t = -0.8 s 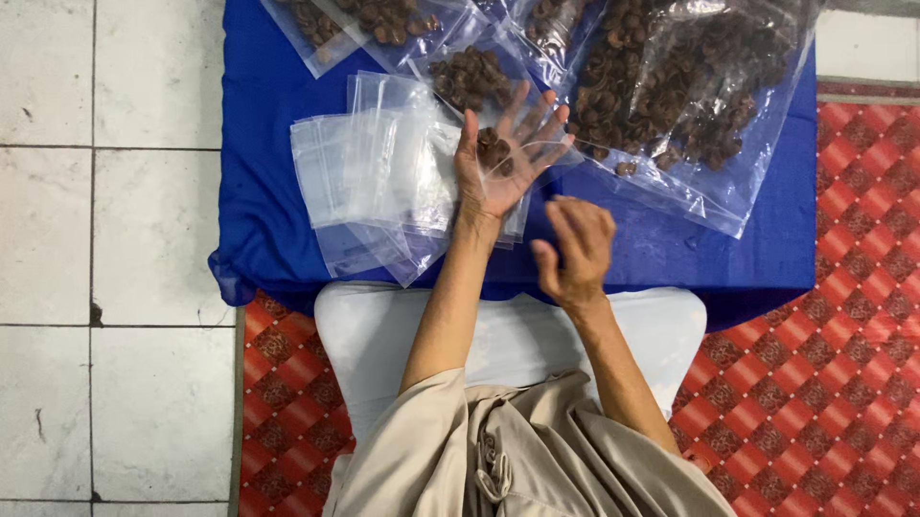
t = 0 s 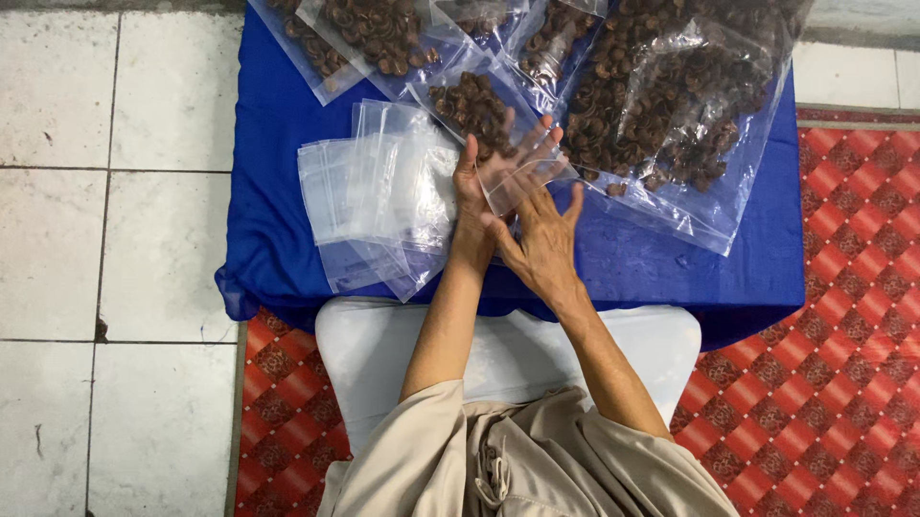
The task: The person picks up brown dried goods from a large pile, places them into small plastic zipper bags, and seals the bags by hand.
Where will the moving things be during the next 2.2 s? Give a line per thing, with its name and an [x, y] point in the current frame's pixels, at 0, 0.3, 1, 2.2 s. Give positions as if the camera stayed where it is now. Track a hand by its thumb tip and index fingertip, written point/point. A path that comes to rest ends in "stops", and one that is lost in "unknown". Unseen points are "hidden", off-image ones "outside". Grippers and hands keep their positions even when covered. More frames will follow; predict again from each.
right hand: [483, 218]/[500, 178] [540, 223]/[528, 203] [613, 217]/[605, 179] [609, 192]/[612, 195]

